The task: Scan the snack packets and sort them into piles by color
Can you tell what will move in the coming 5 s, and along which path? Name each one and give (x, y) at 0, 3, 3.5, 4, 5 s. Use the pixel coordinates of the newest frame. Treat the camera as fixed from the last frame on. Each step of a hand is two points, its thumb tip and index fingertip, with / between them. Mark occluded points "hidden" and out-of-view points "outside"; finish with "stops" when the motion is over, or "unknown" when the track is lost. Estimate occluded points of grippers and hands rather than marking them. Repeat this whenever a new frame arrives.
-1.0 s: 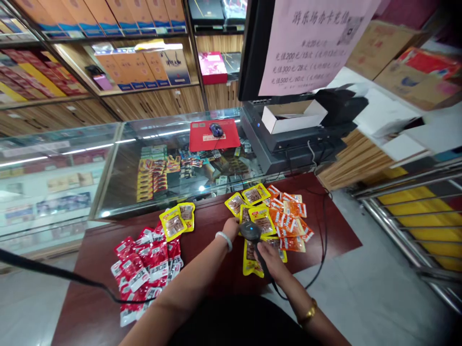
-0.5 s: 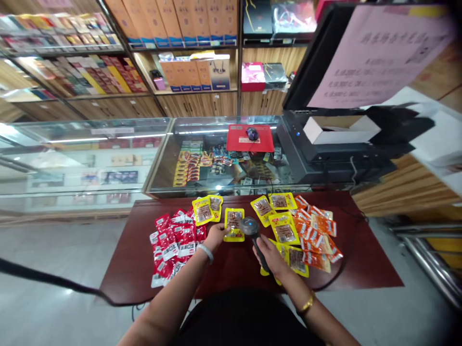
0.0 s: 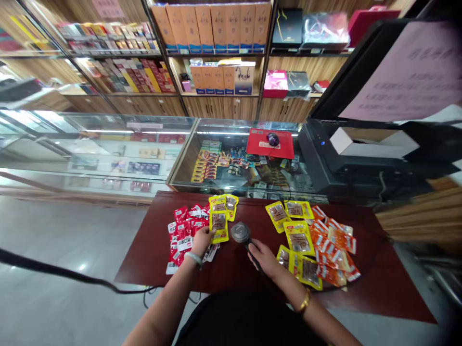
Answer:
black handheld barcode scanner: (242, 235) (309, 254) (289, 242) (249, 247) (312, 241)
yellow snack packet: (299, 237) (295, 231) (260, 223) (231, 228) (218, 224)
left hand: (218, 230)/(215, 230) (297, 230)/(288, 223) (255, 217)/(252, 220) (221, 226)/(220, 229) (294, 212)/(294, 203)
right hand: (249, 244)/(246, 247) (317, 267)/(309, 274) (299, 255)/(295, 266) (258, 258)/(252, 260) (322, 253)/(315, 261)

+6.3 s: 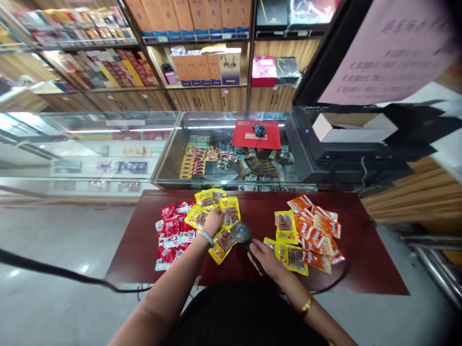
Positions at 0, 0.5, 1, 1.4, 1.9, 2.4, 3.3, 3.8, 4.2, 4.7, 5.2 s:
black handheld barcode scanner: (242, 235) (224, 242) (261, 239) (294, 245) (296, 236) (249, 228) (253, 241) (298, 246) (302, 245) (256, 231) (226, 232)
yellow snack packet: (230, 211) (202, 217) (188, 222) stops
yellow snack packet: (285, 225) (285, 225) (285, 225) (285, 225) (280, 220) (237, 232) (213, 237) (212, 241) stops
yellow snack packet: (270, 248) (270, 248) (270, 248) (270, 248) (270, 248) (270, 248) (270, 248) (281, 252) (280, 244) (240, 226) (203, 223)
left hand: (226, 212)/(223, 218) (197, 215)/(197, 221) (234, 216)/(233, 206) (280, 231)/(278, 234) (280, 226)/(274, 225) (234, 235)/(230, 237) (216, 244)/(210, 236) (285, 255)/(283, 243) (274, 243)/(273, 234) (235, 233)/(233, 227) (199, 231)/(194, 229)
right hand: (250, 244)/(247, 248) (234, 250)/(231, 252) (269, 250)/(266, 257) (301, 258)/(296, 266) (305, 249)/(299, 258) (257, 237)/(256, 245) (261, 251)/(257, 257) (305, 257)/(299, 265) (311, 259)/(304, 265) (264, 240)/(262, 250) (234, 240)/(232, 243)

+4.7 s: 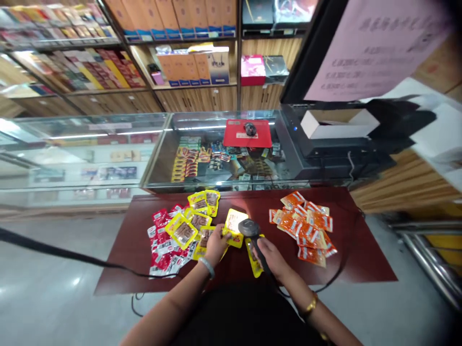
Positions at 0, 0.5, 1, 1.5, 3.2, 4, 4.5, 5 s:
black handheld barcode scanner: (250, 231) (220, 235) (243, 233) (271, 237) (219, 242) (279, 236) (313, 228) (277, 229)
yellow snack packet: (235, 227) (196, 227) (197, 226) (197, 226) hidden hidden hidden hidden
yellow snack packet: (254, 257) (254, 257) (254, 257) (254, 257) (194, 228) stops
orange snack packet: hidden hidden hidden hidden hidden (284, 217) (296, 219) (256, 211)
left hand: (230, 234)/(228, 229) (193, 236)/(188, 233) (195, 236)/(188, 231) (254, 253)/(253, 240) (191, 237)/(181, 230) (255, 230)/(255, 218) (283, 221)/(285, 214) (252, 211)/(251, 214)
right hand: (258, 240)/(257, 250) (229, 242)/(227, 245) (251, 242)/(252, 251) (278, 248)/(277, 257) (225, 254)/(225, 253) (290, 246)/(286, 255) (324, 238)/(315, 245) (289, 237)/(284, 243)

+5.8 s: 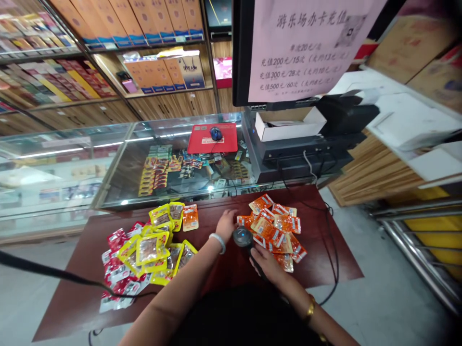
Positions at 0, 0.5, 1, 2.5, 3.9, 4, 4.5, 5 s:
black handheld barcode scanner: (243, 238) (245, 235) (227, 240) (237, 249) (245, 247) (236, 248) (235, 241) (254, 239)
orange snack packet: (245, 221) (229, 224) (205, 233) (204, 225) (204, 225) (204, 225) hidden hidden
orange snack packet: hidden hidden hidden hidden (226, 225) (220, 228) (205, 228) (207, 229)
left hand: (237, 224)/(238, 212) (229, 234)/(223, 230) (207, 239)/(201, 237) unknown
right hand: (251, 248)/(248, 252) (252, 243)/(252, 253) (236, 249)/(238, 256) (249, 259)/(247, 264) (255, 257)/(254, 265) (247, 258)/(246, 264) (244, 251)/(244, 258) (264, 249)/(260, 255)

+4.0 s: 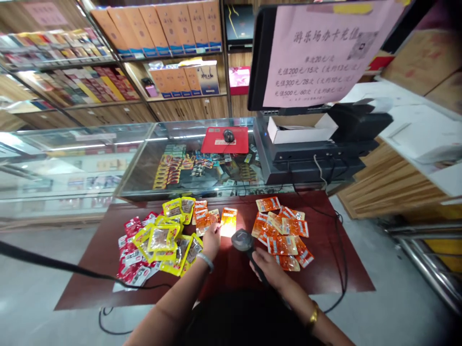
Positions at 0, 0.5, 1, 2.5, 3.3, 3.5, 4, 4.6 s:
black handheld barcode scanner: (243, 242) (242, 236) (261, 236) (260, 244) (250, 238) (245, 241) (265, 245) (263, 245)
orange snack packet: (228, 222) (215, 221) (217, 222) (217, 222) hidden hidden hidden hidden
orange snack packet: hidden hidden hidden (266, 227) (238, 234) (222, 229) (205, 223) (205, 223)
orange snack packet: hidden hidden hidden hidden (277, 244) (277, 244) (277, 244) (253, 235)
left hand: (222, 227)/(221, 231) (215, 221)/(210, 213) (261, 224)/(258, 210) (261, 229)/(257, 221) (237, 240)/(232, 236) (221, 232)/(214, 230) (262, 239)/(262, 233) (246, 240)/(244, 238)
right hand: (254, 252)/(252, 259) (251, 246)/(250, 253) (270, 246)/(266, 253) (269, 255)/(267, 263) (259, 248)/(258, 256) (254, 250)/(253, 256) (274, 257)/(274, 266) (273, 255)/(269, 262)

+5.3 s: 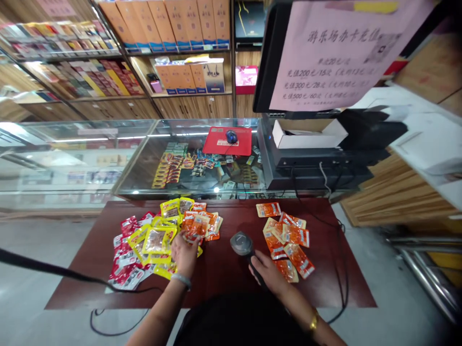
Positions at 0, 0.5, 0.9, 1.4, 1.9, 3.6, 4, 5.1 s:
black handheld barcode scanner: (242, 245) (269, 241) (271, 244) (240, 247) (243, 253) (231, 252) (241, 252) (262, 255)
orange snack packet: (268, 210) (272, 208) (267, 214) (223, 223) (193, 220) hidden hidden hidden
orange snack packet: hidden hidden hidden (275, 232) (275, 232) hidden (189, 218) (207, 207)
orange snack packet: hidden hidden hidden hidden hidden (273, 229) (273, 229) (253, 228)
left hand: (200, 236)/(189, 231) (264, 212)/(264, 203) (262, 217)/(259, 212) (219, 224)/(215, 229) (200, 221)/(195, 216) unknown
right hand: (252, 256)/(250, 261) (277, 253)/(273, 259) (279, 254)/(274, 260) (249, 258)/(245, 264) (252, 265)/(248, 266) (241, 262)/(239, 267) (251, 264)/(247, 266) (272, 269)/(267, 274)

